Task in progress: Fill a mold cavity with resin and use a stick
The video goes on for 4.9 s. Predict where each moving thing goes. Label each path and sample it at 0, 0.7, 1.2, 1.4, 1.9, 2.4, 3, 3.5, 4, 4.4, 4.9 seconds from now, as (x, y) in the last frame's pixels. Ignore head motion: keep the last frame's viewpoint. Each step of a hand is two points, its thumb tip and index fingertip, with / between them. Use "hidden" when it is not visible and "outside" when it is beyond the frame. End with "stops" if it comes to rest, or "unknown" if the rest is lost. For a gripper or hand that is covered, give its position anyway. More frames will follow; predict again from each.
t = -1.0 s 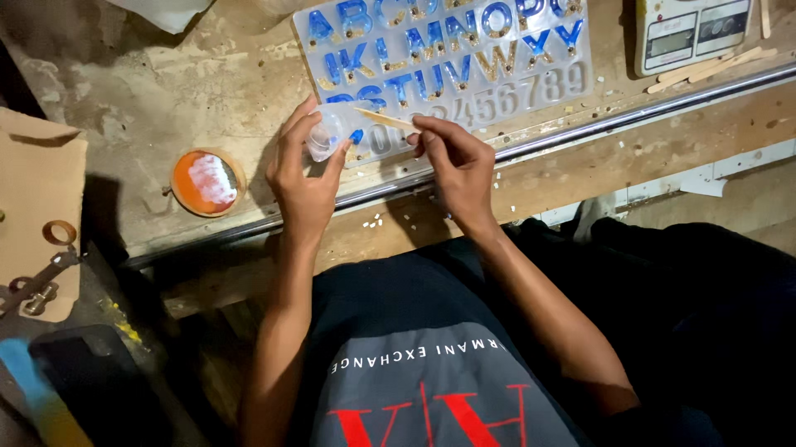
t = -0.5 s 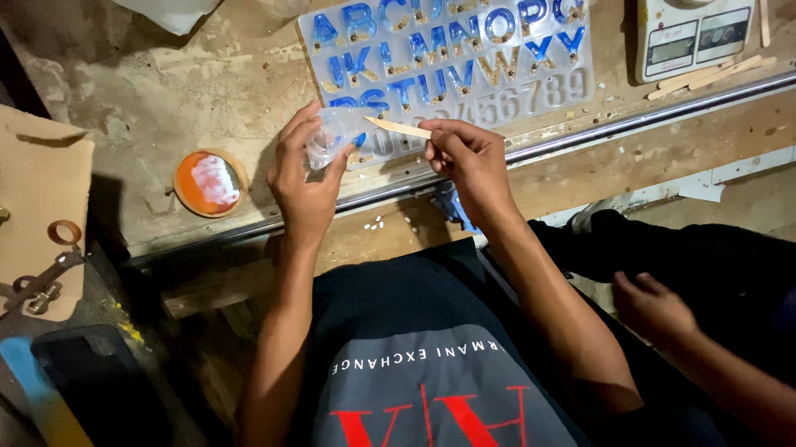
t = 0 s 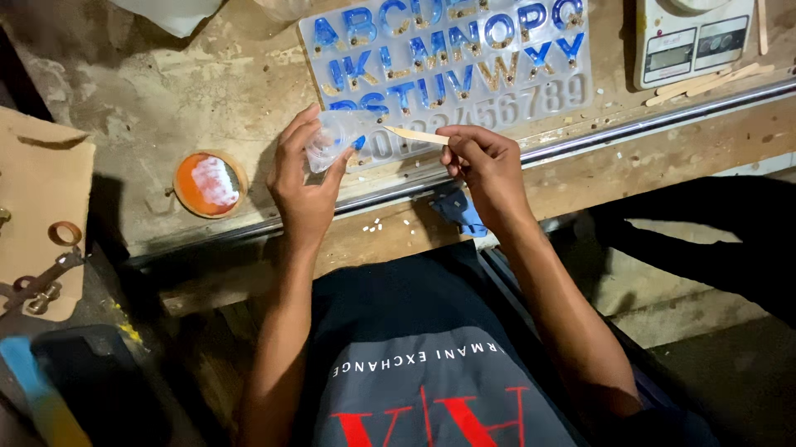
small clear plastic cup: (336, 138) (363, 137) (380, 128) (382, 123) (386, 119) stops
pointed wooden stick: (417, 135) (462, 108) (458, 101) (457, 98) (451, 89) (446, 87) stops
left hand: (352, 148)/(320, 125) (383, 145)/(359, 120) (388, 140)/(379, 111) (387, 141)/(382, 108) (384, 140)/(380, 105) (386, 136)/(379, 104) (384, 135)/(376, 108) stops
right hand: (453, 143)/(440, 130) (494, 113)/(481, 100) (489, 101)/(474, 91) (487, 98)/(472, 89) (482, 90)/(467, 82) (482, 85)/(467, 77) (479, 91)/(464, 81) stops

